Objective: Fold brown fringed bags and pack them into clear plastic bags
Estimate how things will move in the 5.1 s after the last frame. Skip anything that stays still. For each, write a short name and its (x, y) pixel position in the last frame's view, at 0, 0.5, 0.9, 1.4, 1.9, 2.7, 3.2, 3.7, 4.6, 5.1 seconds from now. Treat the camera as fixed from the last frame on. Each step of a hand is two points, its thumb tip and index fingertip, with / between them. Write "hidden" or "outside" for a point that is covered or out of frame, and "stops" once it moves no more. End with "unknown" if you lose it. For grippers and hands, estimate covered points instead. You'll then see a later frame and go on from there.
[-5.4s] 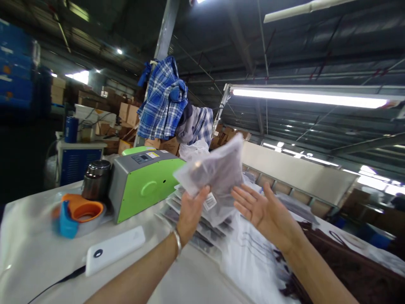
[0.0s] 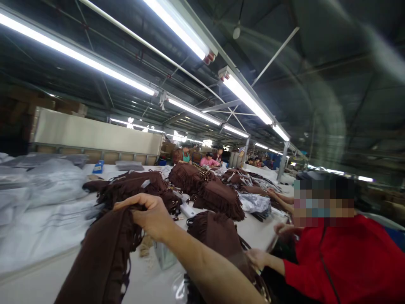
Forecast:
brown fringed bag with wrist strap: (104, 258) outside outside outside (35, 265) outside outside outside outside outside
right hand: (118, 217)/(114, 209) (84, 248)/(77, 248) outside/(61, 299) (103, 293)/(80, 296) (100, 249)/(71, 243) outside outside outside outside (91, 273)/(75, 282)

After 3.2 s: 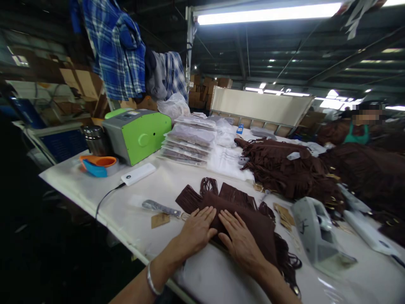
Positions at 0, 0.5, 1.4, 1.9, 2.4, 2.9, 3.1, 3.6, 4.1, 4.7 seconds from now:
brown fringed bag with wrist strap: (235, 226) (238, 234) (241, 234) (243, 234) (240, 232) (240, 227) (232, 228) (250, 228) (246, 230) (234, 225)
left hand: (217, 230)/(217, 211) (178, 187)/(179, 189) (211, 189)/(206, 192) (227, 203)/(226, 205) (235, 245)/(225, 208) (250, 269)/(260, 235) (259, 265)/(271, 252) (256, 243)/(272, 238) (265, 258)/(276, 249) (236, 203)/(237, 197)
right hand: (220, 234)/(218, 216) (203, 219)/(207, 202) (232, 203)/(227, 196) (254, 201)/(244, 197) (251, 199)/(240, 195) (302, 232)/(287, 223) outside/(338, 295) (319, 291)/(280, 258) (312, 252)/(294, 238) (227, 232)/(237, 216)

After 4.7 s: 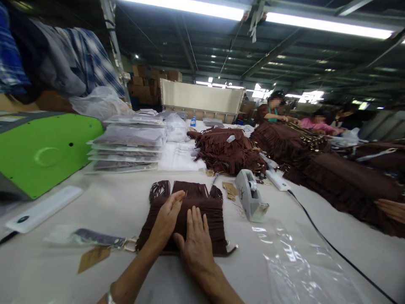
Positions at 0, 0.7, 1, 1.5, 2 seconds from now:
left hand: (181, 200)/(184, 192) (174, 224)/(175, 204) (179, 226)/(186, 208) (171, 228)/(172, 207) (136, 188)/(139, 195)

